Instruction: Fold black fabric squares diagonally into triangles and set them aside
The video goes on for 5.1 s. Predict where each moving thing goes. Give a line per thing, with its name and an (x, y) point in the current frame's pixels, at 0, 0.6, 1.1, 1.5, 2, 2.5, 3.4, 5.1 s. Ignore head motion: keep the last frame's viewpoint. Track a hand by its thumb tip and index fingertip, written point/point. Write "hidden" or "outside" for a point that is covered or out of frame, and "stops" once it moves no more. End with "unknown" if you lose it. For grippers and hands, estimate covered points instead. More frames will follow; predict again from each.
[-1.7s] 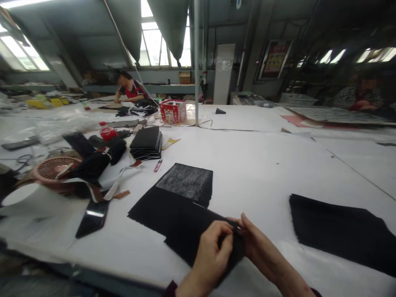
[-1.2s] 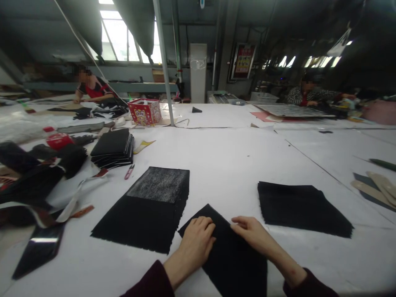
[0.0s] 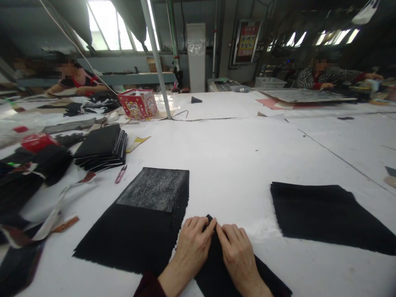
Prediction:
black fabric piece: (224, 268) (222, 266) (227, 279) (231, 288) (235, 295) (237, 296) outside (307, 269)
left hand: (209, 232)/(217, 221) (209, 229)/(213, 216) (209, 236)/(219, 223) (211, 242)/(223, 227) (219, 252)/(233, 235) (230, 261)/(247, 250) (254, 283)/(275, 273) unknown
right hand: (224, 236)/(216, 225) (224, 236)/(216, 227) (227, 236)/(219, 230) (241, 254)/(231, 243) (258, 272)/(245, 257) (272, 284)/(258, 268) outside/(277, 289) (351, 270)/(335, 257)

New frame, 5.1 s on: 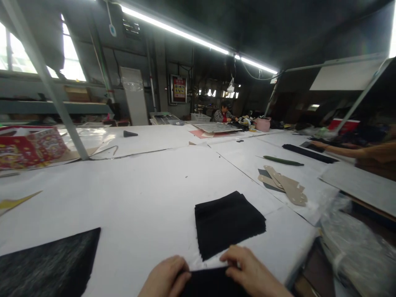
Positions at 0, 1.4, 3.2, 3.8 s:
black fabric piece: (210, 287) (229, 221) stops
black fabric piece: (25, 290) outside hidden outside
right hand: (232, 266)/(221, 261) (166, 241)/(172, 223) outside outside

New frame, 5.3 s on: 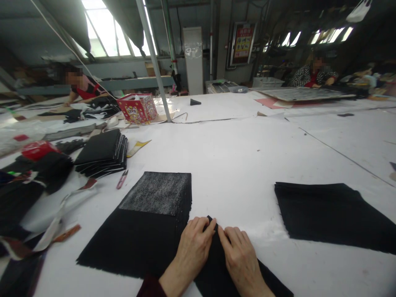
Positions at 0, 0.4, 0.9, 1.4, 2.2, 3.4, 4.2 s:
black fabric piece: (223, 271) (222, 272) outside outside outside outside outside
left hand: (209, 232)/(217, 220) (207, 228)/(209, 213) (212, 244)/(223, 229) (214, 254)/(230, 237) (231, 269)/(250, 259) outside/(286, 290) (230, 275)/(255, 261)
right hand: (226, 240)/(218, 229) (227, 242)/(218, 229) (231, 246)/(222, 233) (247, 266)/(235, 252) (274, 293)/(259, 276) outside outside

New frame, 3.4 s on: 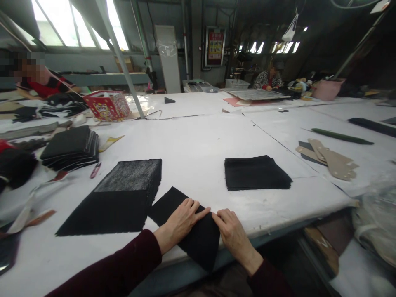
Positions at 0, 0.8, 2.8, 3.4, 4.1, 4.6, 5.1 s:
black fabric piece: (191, 228) (192, 229) (257, 174) stops
black fabric piece: (105, 213) (105, 213) (109, 213) (114, 212) (95, 226) (191, 220) (183, 219)
left hand: (195, 216)/(211, 208) (180, 209)/(196, 199) (130, 197)/(133, 200) (85, 192)/(90, 194) (111, 202)/(115, 205) (170, 202)/(176, 197) (167, 195)/(172, 187)

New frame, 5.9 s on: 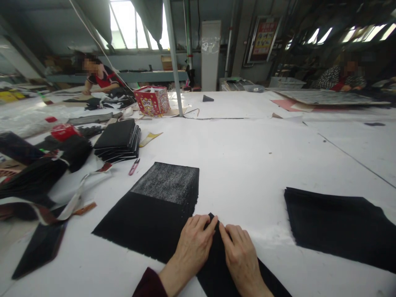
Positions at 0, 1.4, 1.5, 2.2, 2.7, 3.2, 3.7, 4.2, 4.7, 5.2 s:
black fabric piece: (224, 268) outside outside outside outside outside outside outside outside outside
left hand: (211, 231)/(219, 218) (215, 246)/(229, 231) (215, 248)/(232, 234) (228, 259)/(245, 247) (239, 268)/(255, 257) (244, 274)/(265, 267) (248, 270)/(263, 254) (253, 276)/(257, 261) (253, 280)/(265, 268) (250, 285)/(267, 271)
right hand: (228, 238)/(219, 224) (250, 262)/(238, 246) (252, 264)/(240, 248) (267, 281)/(254, 261) (276, 289)/(262, 270) outside/(272, 283) (273, 284)/(265, 271) (265, 276)/(260, 271) (272, 284)/(259, 272) (277, 290)/(263, 275)

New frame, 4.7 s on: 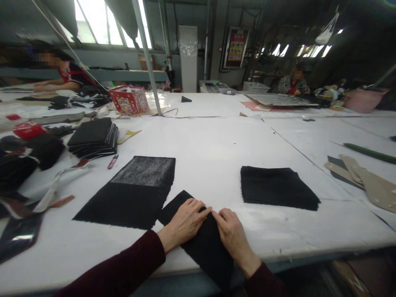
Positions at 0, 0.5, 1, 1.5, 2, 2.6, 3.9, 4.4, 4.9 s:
black fabric piece: (201, 237) (201, 238) (203, 237) (204, 236) (203, 236) (204, 234) (281, 185) (260, 181) (260, 181)
left hand: (205, 217)/(214, 210) (204, 222)/(216, 212) (207, 225)/(220, 215) (210, 227)/(225, 218) (213, 229)/(229, 220) (213, 228)/(231, 221) (262, 167)/(261, 169) (227, 171)/(225, 168) (146, 193)/(148, 197)
right hand: (218, 219)/(212, 215) (221, 222)/(215, 217) (226, 227)/(219, 217) (232, 230)/(223, 219) (235, 234)/(227, 223) (247, 238)/(237, 224) (298, 172)/(290, 173) unknown

